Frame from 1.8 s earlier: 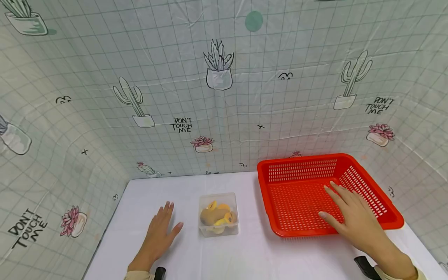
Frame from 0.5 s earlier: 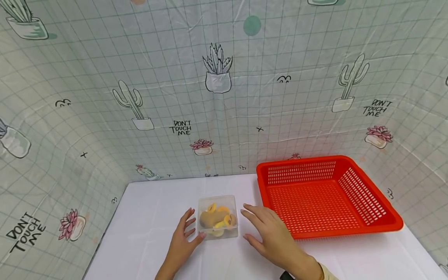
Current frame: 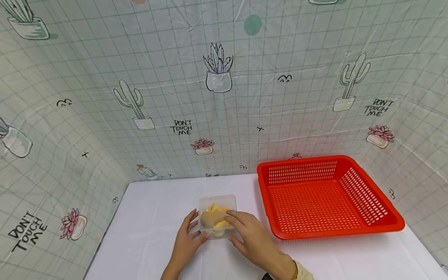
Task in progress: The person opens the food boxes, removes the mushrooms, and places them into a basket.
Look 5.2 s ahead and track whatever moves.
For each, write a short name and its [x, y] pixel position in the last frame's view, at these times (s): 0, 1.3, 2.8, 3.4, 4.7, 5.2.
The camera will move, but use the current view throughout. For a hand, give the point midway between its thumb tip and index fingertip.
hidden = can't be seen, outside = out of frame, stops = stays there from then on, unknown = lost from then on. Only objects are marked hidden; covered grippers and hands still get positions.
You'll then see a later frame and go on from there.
clear plastic food box's hinged lid: [218, 211] [218, 210] [218, 210] [218, 211] [214, 206] [215, 199]
right hand: [229, 227] [221, 224] [221, 222] [220, 220] [219, 209] [228, 196]

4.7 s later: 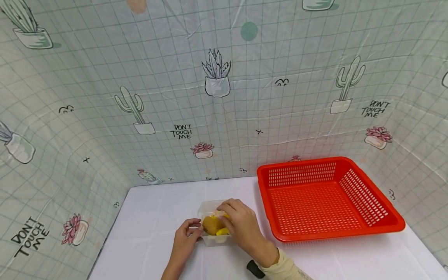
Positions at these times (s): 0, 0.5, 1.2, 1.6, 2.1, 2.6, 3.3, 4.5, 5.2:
clear plastic food box's hinged lid: [214, 208] [215, 202] [216, 196] stops
right hand: [220, 212] [228, 199] [231, 191] [233, 187] [233, 186] [232, 184] [223, 207] [211, 220] [211, 223]

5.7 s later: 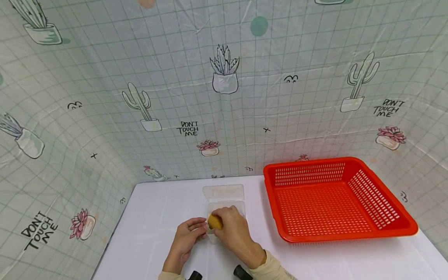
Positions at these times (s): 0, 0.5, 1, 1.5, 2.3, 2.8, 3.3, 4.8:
brown ginger-shaped food piece: [216, 222] [217, 221] [221, 218] [232, 215] [268, 207] [301, 200] [323, 211] [323, 211]
right hand: [215, 221] [217, 218] [220, 217] [231, 213] [266, 206] [299, 199] [299, 199] [231, 224]

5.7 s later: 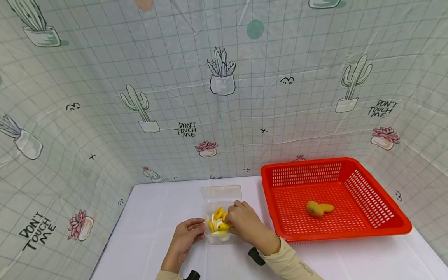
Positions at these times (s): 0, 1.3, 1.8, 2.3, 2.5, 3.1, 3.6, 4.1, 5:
yellow and white mushroom: [226, 226] [236, 217] [248, 214] [265, 209] [275, 205] [298, 208] [293, 216] [287, 223] [287, 223]
right hand: [229, 226] [235, 216] [247, 214] [265, 207] [274, 204] [296, 192] [257, 213] [239, 217] [225, 221]

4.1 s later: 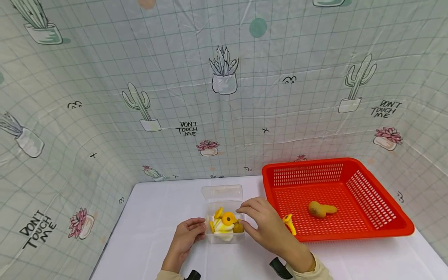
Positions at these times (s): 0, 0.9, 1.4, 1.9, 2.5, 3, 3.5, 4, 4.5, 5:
yellow and white mushroom: [225, 228] [225, 228] [225, 228] [222, 226] [221, 225] [221, 223] [229, 214] [246, 206] [270, 200] [298, 206]
right hand: [240, 217] [225, 220] [225, 221] [225, 223] [229, 223] [228, 220] [237, 213] [254, 208] [277, 203] [288, 203]

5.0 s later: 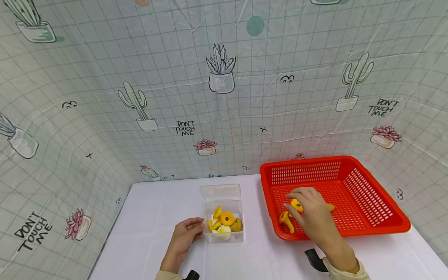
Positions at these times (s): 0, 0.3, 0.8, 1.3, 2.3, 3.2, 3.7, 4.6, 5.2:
yellow and white mushroom: [223, 230] [223, 230] [223, 230] [223, 230] [221, 228] [216, 229] [218, 223] [248, 210] [282, 199]
right hand: [286, 201] [271, 207] [242, 217] [231, 219] [218, 229] [219, 229] [219, 221] [249, 215] [280, 203]

